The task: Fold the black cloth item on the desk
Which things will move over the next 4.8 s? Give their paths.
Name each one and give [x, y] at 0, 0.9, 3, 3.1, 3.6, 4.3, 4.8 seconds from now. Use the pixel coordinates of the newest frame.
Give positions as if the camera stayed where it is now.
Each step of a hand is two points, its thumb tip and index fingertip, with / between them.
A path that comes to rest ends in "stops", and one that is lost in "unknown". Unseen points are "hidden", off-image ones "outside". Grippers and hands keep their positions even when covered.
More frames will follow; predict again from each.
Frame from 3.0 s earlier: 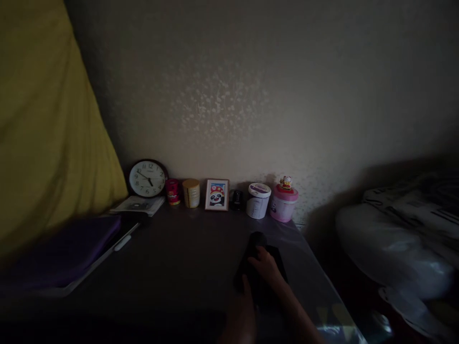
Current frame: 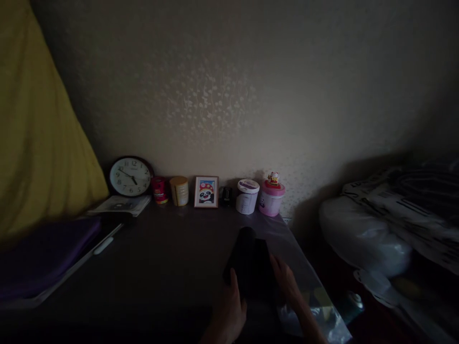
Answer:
left hand: [243, 299]/[232, 270] [238, 294]/[228, 272] [238, 301]/[230, 274] [238, 300]/[230, 274] [242, 299]/[233, 274] [243, 300]/[236, 290] [240, 310]/[232, 271]
right hand: [272, 257]/[267, 260] [266, 254]/[265, 249] [286, 268]/[279, 265] [285, 262]/[279, 264] [268, 256]/[266, 254] [237, 248]/[236, 247] [236, 248]/[234, 252]

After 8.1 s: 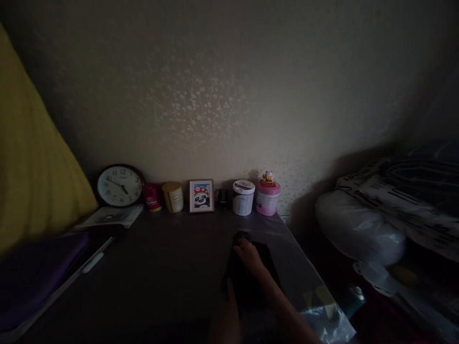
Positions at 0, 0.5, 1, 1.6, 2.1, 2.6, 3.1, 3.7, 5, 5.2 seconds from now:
right hand: [237, 247]/[236, 243] [244, 250]/[239, 247] [261, 261]/[254, 256] [246, 257]/[239, 249] [233, 274]/[223, 273] [232, 256]/[233, 263] [253, 234]/[248, 235] [268, 257]/[265, 257] [250, 246]/[246, 243] [259, 251]/[255, 246]

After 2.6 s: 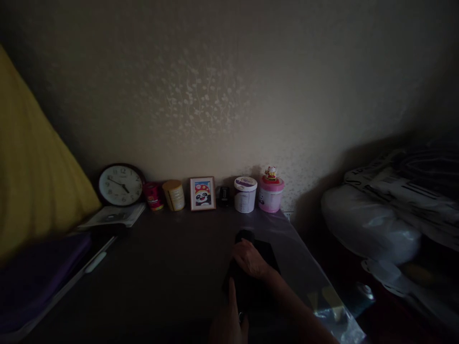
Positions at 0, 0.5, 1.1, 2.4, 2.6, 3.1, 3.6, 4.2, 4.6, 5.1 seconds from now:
right hand: [234, 256]/[235, 262] [255, 232]/[251, 233] [271, 256]/[268, 256] [252, 245]/[248, 242] [261, 251]/[258, 245] [252, 249]/[247, 242] [235, 267]/[225, 262] [233, 289]/[224, 271] [235, 295]/[232, 260] [269, 256]/[266, 251]

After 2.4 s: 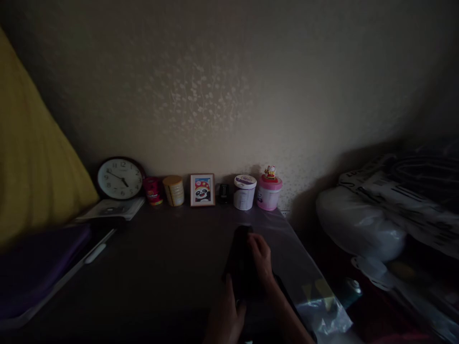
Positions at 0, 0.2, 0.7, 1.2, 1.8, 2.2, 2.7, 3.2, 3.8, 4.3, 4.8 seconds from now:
right hand: [251, 239]/[247, 236] [259, 245]/[256, 240] [250, 244]/[246, 237] [234, 259]/[225, 255] [232, 279]/[224, 263] [234, 285]/[233, 252] [267, 250]/[264, 245] [261, 250]/[260, 245] [246, 244]/[247, 235] [251, 238]/[249, 239] [236, 244]/[251, 234]

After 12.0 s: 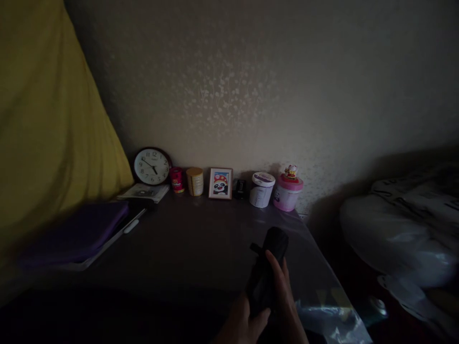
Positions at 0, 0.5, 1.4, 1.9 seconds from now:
black folding umbrella: [265, 271] [263, 261] stops
left hand: [266, 310]/[259, 288] [254, 292]/[250, 259] [249, 291]/[251, 259] [247, 292]/[253, 264]
right hand: [269, 253]/[269, 249] [268, 252]/[276, 243] [267, 274]/[266, 274] [254, 255]/[253, 258]

